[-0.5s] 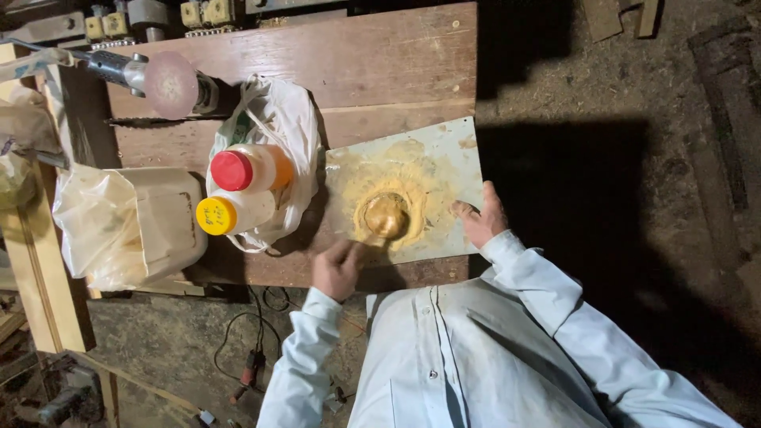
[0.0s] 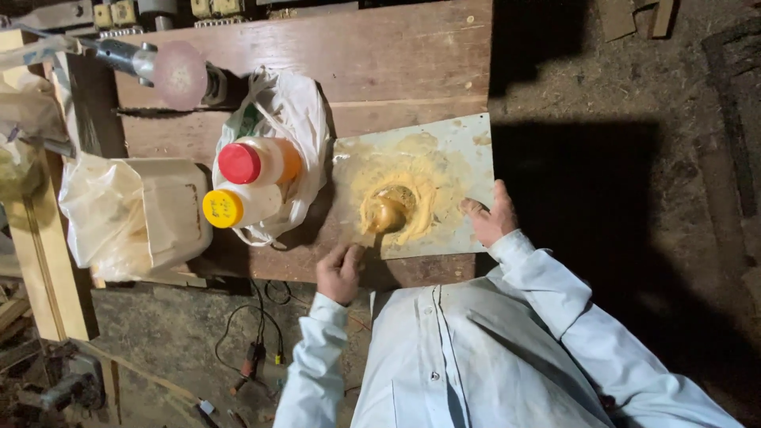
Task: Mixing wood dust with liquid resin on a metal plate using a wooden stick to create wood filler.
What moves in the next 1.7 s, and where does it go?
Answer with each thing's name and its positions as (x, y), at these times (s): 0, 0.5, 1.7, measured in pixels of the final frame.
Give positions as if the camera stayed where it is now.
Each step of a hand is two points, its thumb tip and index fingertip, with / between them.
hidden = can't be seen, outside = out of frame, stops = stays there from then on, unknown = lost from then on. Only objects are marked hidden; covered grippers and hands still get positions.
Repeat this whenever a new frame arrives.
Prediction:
wooden mixing stick: (369, 237) (366, 240) (369, 216)
left hand: (356, 247)/(363, 259) (355, 250)/(361, 259) (361, 233)/(362, 233)

